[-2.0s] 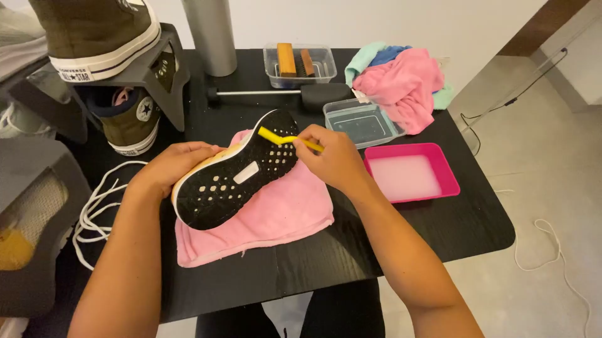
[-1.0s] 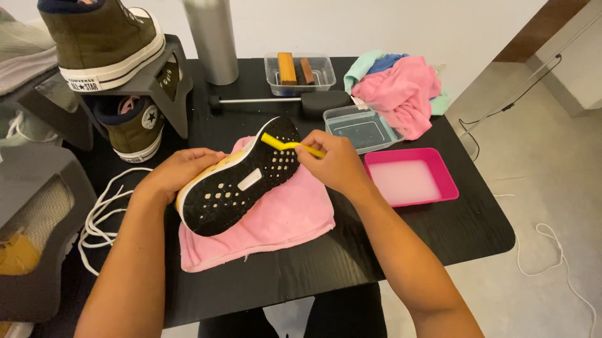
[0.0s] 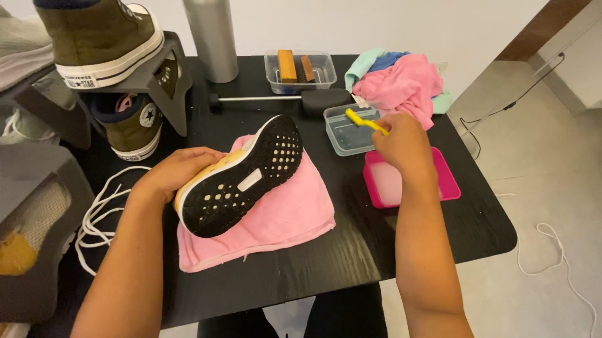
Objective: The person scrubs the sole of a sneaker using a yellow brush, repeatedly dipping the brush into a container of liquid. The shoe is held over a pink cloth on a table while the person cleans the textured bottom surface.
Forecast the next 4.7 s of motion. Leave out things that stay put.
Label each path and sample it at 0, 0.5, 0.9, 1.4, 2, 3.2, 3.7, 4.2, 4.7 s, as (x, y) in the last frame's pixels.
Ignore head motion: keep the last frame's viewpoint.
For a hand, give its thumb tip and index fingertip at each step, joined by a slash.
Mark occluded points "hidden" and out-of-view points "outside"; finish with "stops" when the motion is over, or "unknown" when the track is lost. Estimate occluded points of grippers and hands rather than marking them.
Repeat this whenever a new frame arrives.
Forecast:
yellow brush: (368, 123) (363, 137) (371, 120) (392, 119) (388, 118) (386, 115) (384, 124) (347, 116) (253, 186)
right hand: (378, 137)/(375, 132) (375, 147)/(368, 142) (386, 131)/(379, 124) (409, 132)/(405, 122) (405, 131)/(400, 121) (403, 131)/(395, 120) (398, 135)/(394, 124) (360, 126)/(352, 114) (268, 193)/(255, 185)

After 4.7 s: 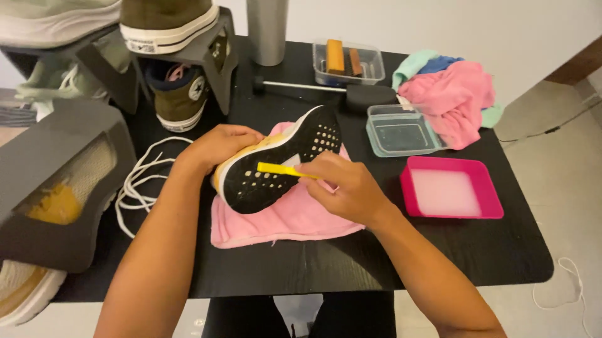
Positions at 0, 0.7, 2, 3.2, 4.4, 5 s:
yellow brush: (293, 172) (292, 195) (304, 191) (271, 187) (268, 181) (269, 203)
right hand: (306, 181)/(296, 171) (302, 197)/(299, 196) (312, 194)/(305, 188) (282, 186)/(278, 187) (284, 184)/(272, 183) (288, 202)/(278, 206)

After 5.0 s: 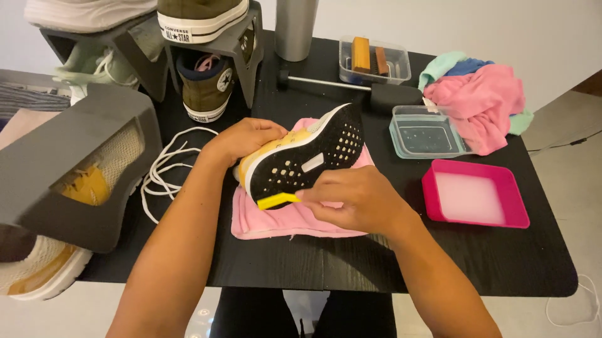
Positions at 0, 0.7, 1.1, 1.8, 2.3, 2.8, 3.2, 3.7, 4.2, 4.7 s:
yellow sneaker with black sole: (301, 157) (300, 157) (300, 156) (300, 155) (299, 156) (297, 156) (296, 148) (283, 139) (288, 145) (288, 146)
yellow brush: (293, 198) (306, 202) (317, 185) (316, 170) (324, 160) (323, 160) (330, 148) (345, 124) (330, 134) (329, 137)
left hand: (283, 132)/(285, 134) (284, 133)/(287, 135) (286, 132)/(286, 135) (284, 131)/(286, 133) (283, 133)/(286, 135) (280, 128)/(277, 134) (283, 111)/(278, 131) (267, 112)/(267, 133) (268, 121)/(265, 138) (268, 121)/(269, 138)
right hand: (311, 198)/(302, 202) (316, 206)/(309, 201) (325, 189)/(319, 185) (325, 173)/(322, 175) (328, 164)/(326, 161) (328, 163)/(325, 156) (332, 150)/(333, 145) (349, 133)/(347, 123) (334, 141)/(331, 135) (332, 143)/(330, 137)

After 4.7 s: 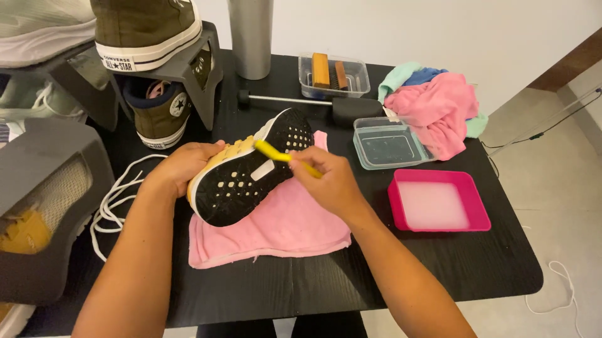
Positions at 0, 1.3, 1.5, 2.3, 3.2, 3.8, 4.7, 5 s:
yellow brush: (287, 158) (297, 155) (306, 145) (308, 142) (307, 147) stops
left hand: (227, 144)/(230, 161) (227, 144)/(231, 153) (227, 144)/(232, 155) (230, 144)/(233, 154) (229, 142)/(231, 155) (204, 117)/(224, 146) (192, 115)/(203, 141) (207, 143)/(198, 173)
right hand: (291, 164)/(288, 158) (302, 161)/(296, 155) (311, 152)/(309, 144) (315, 149)/(311, 142) (314, 154)/(310, 146) (316, 155)/(311, 147) (313, 155)/(309, 149) (311, 155)/(309, 156)

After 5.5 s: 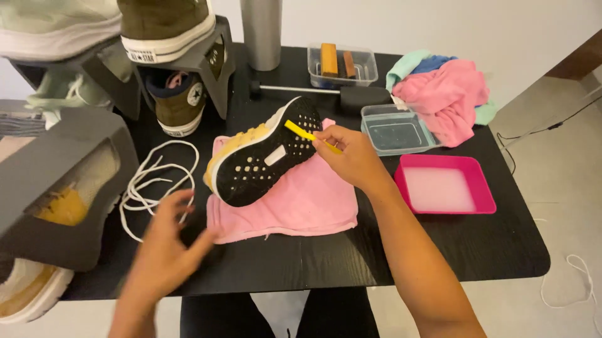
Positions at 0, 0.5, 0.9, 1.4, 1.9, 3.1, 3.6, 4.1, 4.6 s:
yellow sneaker with black sole: (264, 152) (264, 152) (264, 152) (264, 152) (264, 152) (265, 154) (262, 91) (260, 91) (262, 98)
yellow brush: (312, 137) (314, 136) (313, 137) (312, 133) (310, 131) (318, 126) (323, 106) (308, 97) (311, 64)
flat pink cloth: (282, 188) (284, 188) (283, 185) (289, 179) (289, 178) (286, 167) stops
left hand: (217, 233)/(193, 193) (241, 192)/(215, 153) (235, 182)/(215, 149) (233, 175)/(213, 152) (232, 196)/(210, 164) (261, 111)/(257, 133) (238, 88)/(235, 92) (221, 29)/(255, 54) (205, 38)/(255, 76)
right hand: (316, 143)/(314, 144) (317, 142)/(314, 138) (316, 143)/(315, 136) (315, 141)/(312, 135) (314, 140)/(313, 131) (326, 132)/(319, 127) (328, 113)/(323, 103) (314, 102)/(305, 99) (313, 72)/(309, 66)

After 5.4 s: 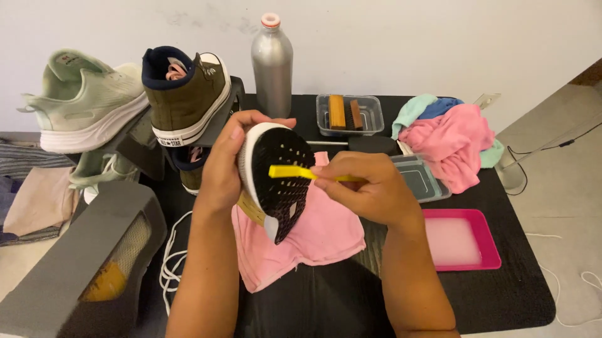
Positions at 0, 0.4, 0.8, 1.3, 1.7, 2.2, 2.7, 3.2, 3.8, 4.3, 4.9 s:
yellow brush: (311, 175) (312, 177) (302, 149) (295, 153) (285, 168) (300, 185) (317, 185) (307, 206) (332, 171) (409, 191) (397, 205)
left hand: (239, 128)/(274, 123) (240, 123)/(282, 124) (235, 120)/(276, 116) (223, 120)/(258, 111) (230, 120)/(262, 110) (233, 122)/(266, 114) (248, 126)/(284, 119) (239, 122)/(280, 119) (246, 124)/(282, 122) (241, 121)/(278, 118) (238, 121)/(278, 119)
right hand: (316, 182)/(313, 176) (314, 186)/(310, 181) (313, 161)/(310, 148) (311, 165)/(304, 154) (308, 171)/(303, 161) (313, 192)/(312, 181) (319, 192)/(321, 180) (313, 215)/(315, 205) (338, 178)/(340, 167) (414, 208)/(413, 188) (276, 292)/(277, 282)

